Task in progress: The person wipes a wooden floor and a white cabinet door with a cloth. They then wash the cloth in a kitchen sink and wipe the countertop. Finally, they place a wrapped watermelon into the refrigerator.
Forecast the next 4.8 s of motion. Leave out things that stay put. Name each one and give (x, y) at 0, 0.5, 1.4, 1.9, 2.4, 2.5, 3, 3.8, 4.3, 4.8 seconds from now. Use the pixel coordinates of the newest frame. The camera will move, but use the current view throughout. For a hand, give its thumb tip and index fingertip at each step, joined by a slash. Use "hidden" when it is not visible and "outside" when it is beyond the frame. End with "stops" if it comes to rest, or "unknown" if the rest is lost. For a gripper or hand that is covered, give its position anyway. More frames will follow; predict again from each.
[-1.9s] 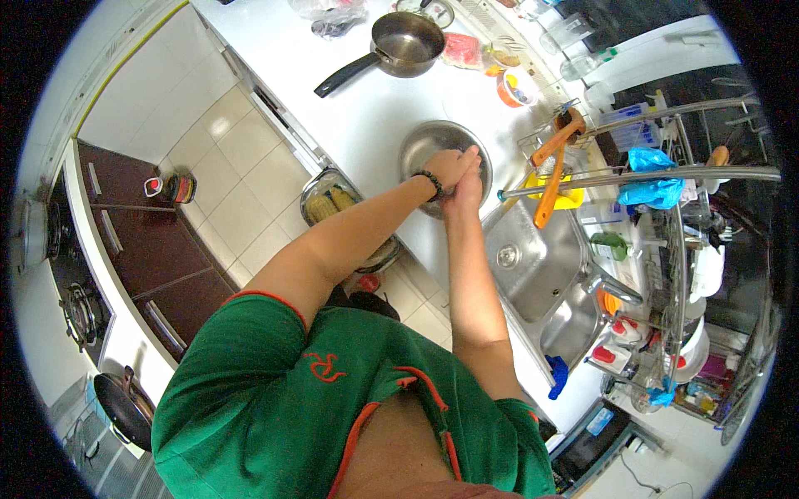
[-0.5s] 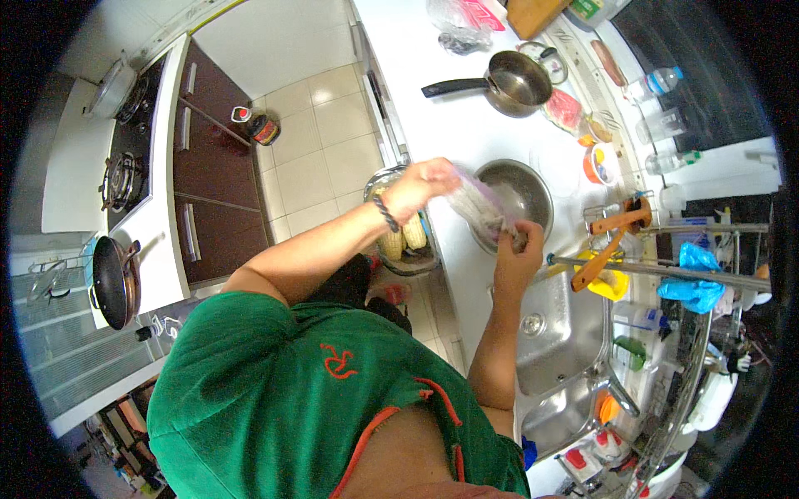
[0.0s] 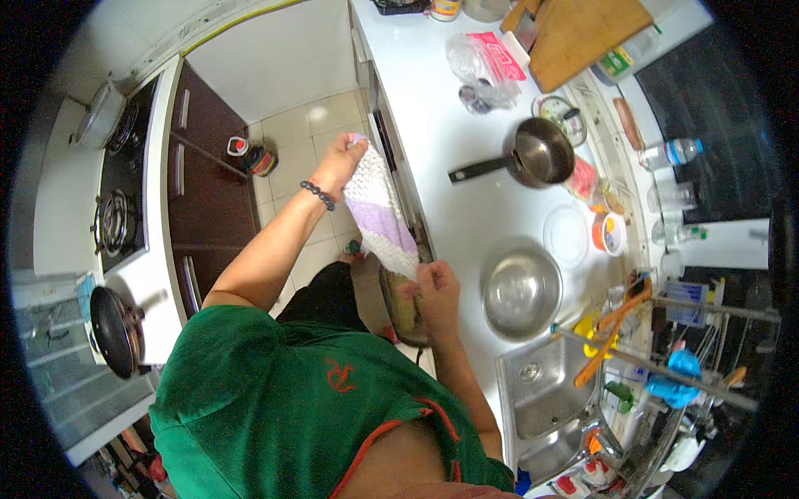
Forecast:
white and purple cloth: (378, 210) (402, 49) (415, 115) (435, 83) (474, 139) (474, 135) (479, 140) (468, 233) (448, 159) (497, 266)
clear plastic bag with dark contents: (482, 75) (482, 75) (469, 77) (463, 15) stops
steel saucepan with black handle: (541, 152) (541, 152) (541, 152) (541, 152) (539, 151) (538, 125) (466, 53) (447, 56) stops
stainless steel bowl: (522, 292) (522, 292) (522, 292) (522, 292) (522, 292) (522, 292) (522, 292) (522, 294) (532, 195) (535, 173)
left hand: (365, 141)/(365, 141) (423, 84)/(421, 81) (439, 132)/(444, 104) (463, 90)/(459, 67) (488, 163)/(503, 146) (496, 155)/(505, 141) (486, 164)/(498, 136) (468, 258)/(491, 249) (455, 177)/(467, 151) (503, 291)/(529, 274)
right hand: (421, 266)/(420, 269) (419, 180)/(419, 176) (481, 68)/(484, 68) (518, 52)/(520, 53) (482, 161)/(495, 168) (474, 152)/(488, 151) (425, 78)/(437, 84) (498, 325)/(501, 327) (516, 225)/(517, 222) (483, 307)/(503, 306)

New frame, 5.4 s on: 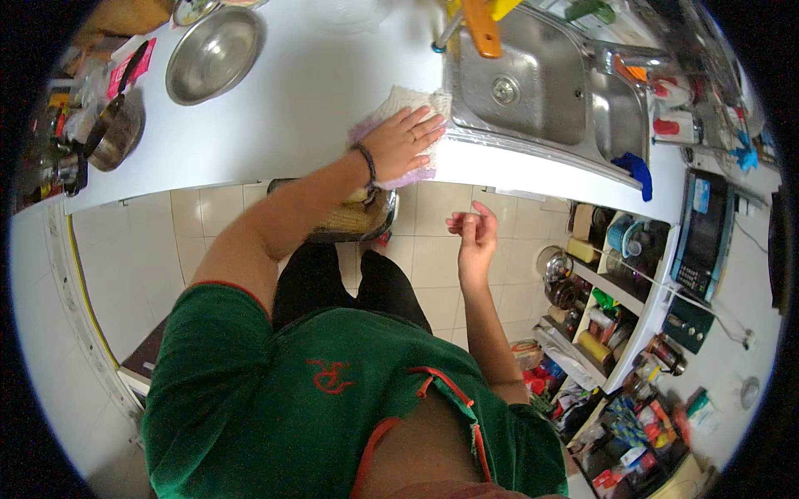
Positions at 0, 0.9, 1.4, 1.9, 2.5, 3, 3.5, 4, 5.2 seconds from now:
white and purple cloth: (402, 135) (511, 152) (371, 113) (373, 116) (377, 119) (373, 116) (375, 117) (305, 76) (304, 92)
plastic-wrapped watermelon piece: outside outside outside outside outside outside outside outside (222, 166)
left hand: (427, 154)/(441, 123) (357, 114)/(346, 96) outside/(218, 0) outside outside outside outside outside (184, 142)/(217, 137)
right hand: (468, 214)/(471, 202) (492, 163)/(518, 147) (363, 136)/(373, 117) (365, 138)/(378, 119) (370, 141)/(382, 121) (371, 140)/(382, 121) (370, 139)/(382, 120) (321, 87)/(310, 73) (313, 125)/(302, 113)

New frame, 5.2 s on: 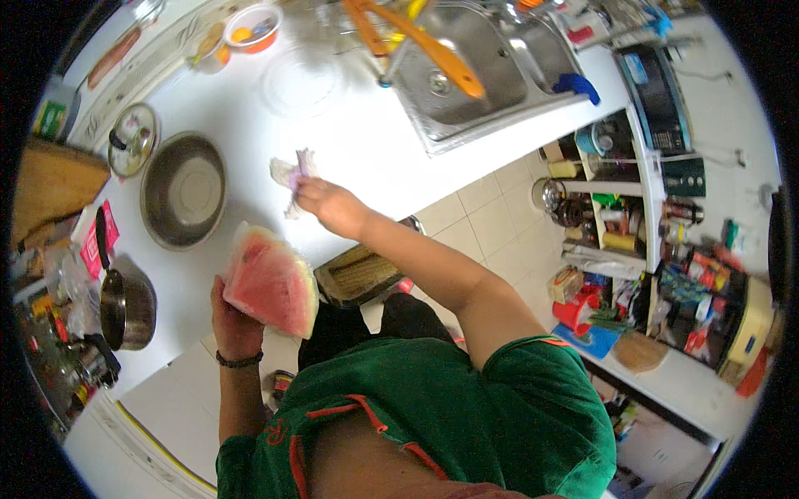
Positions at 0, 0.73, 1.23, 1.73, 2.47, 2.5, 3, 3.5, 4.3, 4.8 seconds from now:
white and purple cloth: (295, 178) (466, 183) (466, 183) hidden hidden hidden hidden hidden hidden hidden
plastic-wrapped watermelon piece: (271, 282) (526, 326) (592, 335) (592, 371) (606, 388) (606, 389) (606, 418) (588, 447) (568, 469) (552, 486)
left hand: (218, 280)/(247, 259) (517, 305)/(525, 301) (610, 317)/(600, 326) (608, 356)/(598, 362) (619, 380)/(612, 387) (619, 382)/(612, 388) (619, 414)/(610, 420) (596, 447)/(590, 451) (575, 471)/(569, 474) (558, 488)/(553, 490)
right hand: (318, 202)/(303, 197) (560, 353)/(543, 324) (602, 352)/(595, 334) (600, 391)/(596, 378) (611, 402)/(608, 391) (611, 402)/(607, 391) (597, 435)/(598, 426) (558, 480)/(558, 477) outside outside

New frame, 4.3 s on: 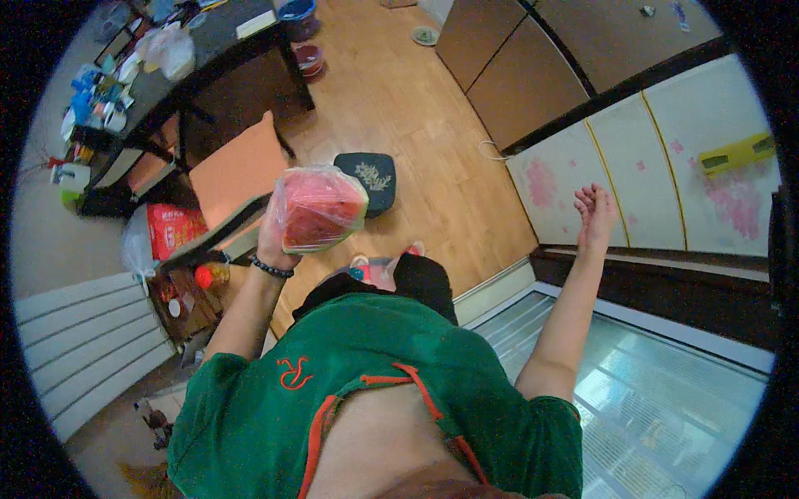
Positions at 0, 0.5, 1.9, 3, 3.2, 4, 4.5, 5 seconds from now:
plastic-wrapped watermelon piece: (320, 208) (402, 124) (448, 54) (650, 123) (682, 146) (709, 160) (723, 155) (724, 177)
white refrigerator door: (718, 162) (718, 162) (741, 160) (717, 357) (711, 366) (750, 282) stops
left hand: (284, 186)/(311, 177) (367, 97)/(393, 97) (429, 30)/(443, 41) (644, 91)/(651, 107) (675, 117)/(680, 132) (705, 138)/(709, 152) (719, 144)/(716, 144) (708, 155)/(712, 150)
right hand: (600, 188)/(593, 185) (655, 131)/(667, 124) (651, 101)/(657, 101) (649, 356)/(645, 363) (656, 371)/(649, 381) (691, 183)/(690, 187) (725, 174)/(720, 168) (728, 194)/(726, 188)

